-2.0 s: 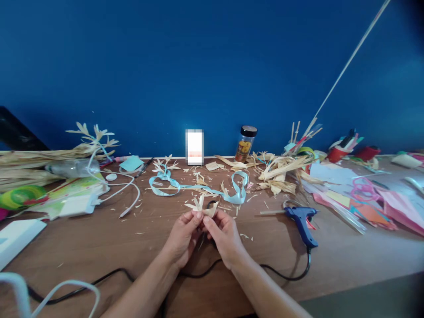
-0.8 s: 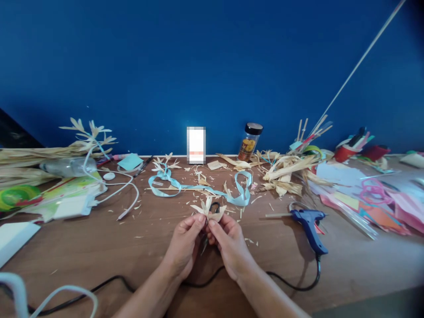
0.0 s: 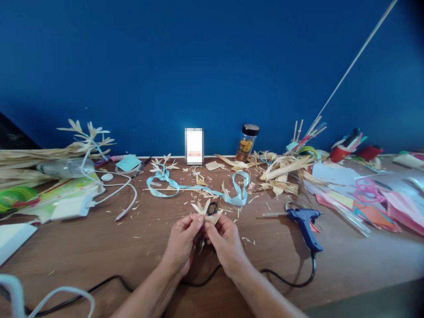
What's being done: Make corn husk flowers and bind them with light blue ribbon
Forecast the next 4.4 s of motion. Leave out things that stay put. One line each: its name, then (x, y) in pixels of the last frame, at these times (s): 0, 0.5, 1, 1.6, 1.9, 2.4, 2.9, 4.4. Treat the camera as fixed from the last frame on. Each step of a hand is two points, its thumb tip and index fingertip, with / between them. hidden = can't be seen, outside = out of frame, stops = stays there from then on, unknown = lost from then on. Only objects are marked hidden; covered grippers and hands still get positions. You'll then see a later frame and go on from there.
left hand: (206, 217)/(208, 221) (203, 216)/(204, 219) (205, 218)/(206, 218) (204, 218)/(205, 219) (204, 218)/(205, 219) (205, 218)/(206, 218) (202, 216)/(199, 223) (206, 218)/(206, 220)
right hand: (205, 221)/(204, 222) (206, 223)/(207, 220) (206, 222)/(208, 221) (205, 222)/(203, 222) (206, 220)/(204, 223) (206, 221)/(205, 222) (211, 218)/(212, 224) (215, 215)/(213, 216)

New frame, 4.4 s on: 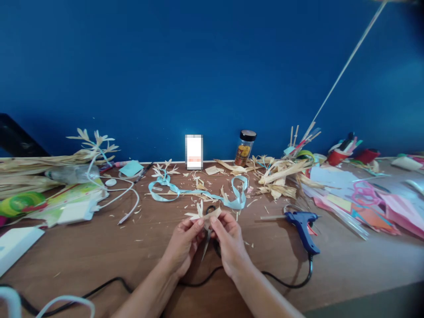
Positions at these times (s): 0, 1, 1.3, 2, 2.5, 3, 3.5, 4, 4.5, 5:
right hand: (213, 218)/(212, 218) (213, 218)/(213, 219) (211, 220)/(212, 220) (212, 218)/(213, 219) (204, 226)/(212, 218) stops

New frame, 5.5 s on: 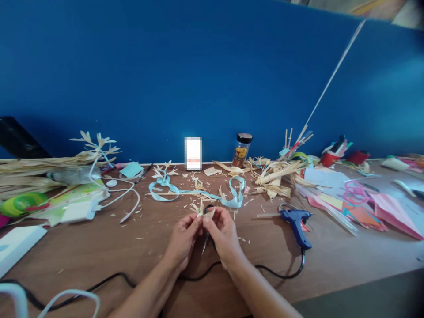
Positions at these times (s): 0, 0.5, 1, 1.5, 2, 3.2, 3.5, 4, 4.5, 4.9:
blue hot glue gun: (295, 221) (295, 221) (295, 221) (295, 221) (295, 221) (295, 221) (295, 221) (296, 219) (316, 205) (258, 215)
left hand: (203, 217)/(204, 220) (203, 217)/(204, 219) (204, 219)/(205, 219) (205, 219)/(204, 222) (201, 216)/(200, 218) (201, 218)/(199, 217) (202, 218)/(199, 215) (200, 216)/(197, 216) stops
right hand: (207, 218)/(211, 212) (208, 218)/(211, 220) (209, 217)/(213, 217) (211, 216)/(213, 217) (208, 218)/(211, 218) (224, 217)/(227, 211) (263, 230)/(261, 224) (298, 233)/(301, 225) (316, 222)/(317, 208) (264, 234)/(261, 228)

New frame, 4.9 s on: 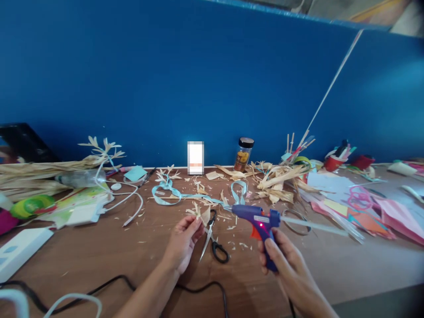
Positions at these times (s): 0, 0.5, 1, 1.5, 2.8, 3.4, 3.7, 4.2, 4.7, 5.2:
blue hot glue gun: (260, 220) (235, 225) (233, 227) (233, 230) (235, 232) (235, 229) (237, 232) (236, 232) (233, 231) (282, 223)
right hand: (266, 240)/(263, 234) (242, 244)/(236, 238) (240, 246)/(236, 238) (241, 249)/(236, 243) (242, 251)/(237, 245) (242, 250)/(237, 244) (243, 250)/(238, 244) (244, 249)/(237, 248) (241, 248)/(234, 245) (291, 243)/(291, 228)

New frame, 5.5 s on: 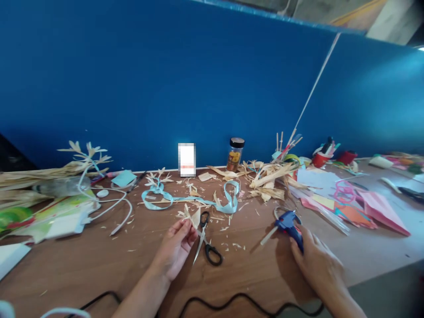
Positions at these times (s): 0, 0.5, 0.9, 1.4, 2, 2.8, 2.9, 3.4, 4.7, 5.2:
corn husk flower: (191, 217) (190, 217) (185, 216) (191, 216) (192, 217) (183, 214) (180, 213) (185, 213) (189, 216) (190, 216)
right hand: (295, 238)/(296, 226) (210, 243)/(204, 229) (192, 218)/(184, 211) (199, 216)/(192, 215) (199, 219)/(195, 211) (190, 234)/(187, 215) (189, 237)/(186, 215) (190, 227)/(191, 222) (194, 222)/(193, 235) (193, 224)/(194, 238)

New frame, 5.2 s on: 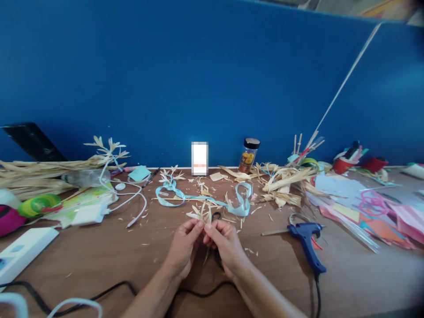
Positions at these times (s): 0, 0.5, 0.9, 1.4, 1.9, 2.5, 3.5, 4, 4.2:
right hand: (207, 224)/(207, 239) (213, 217)/(210, 220) (214, 218)/(212, 221) (216, 217)/(214, 217) (216, 218)/(214, 220) (217, 217)/(215, 221) (215, 218)/(217, 221) (214, 219)/(214, 221) (213, 219)/(214, 220)

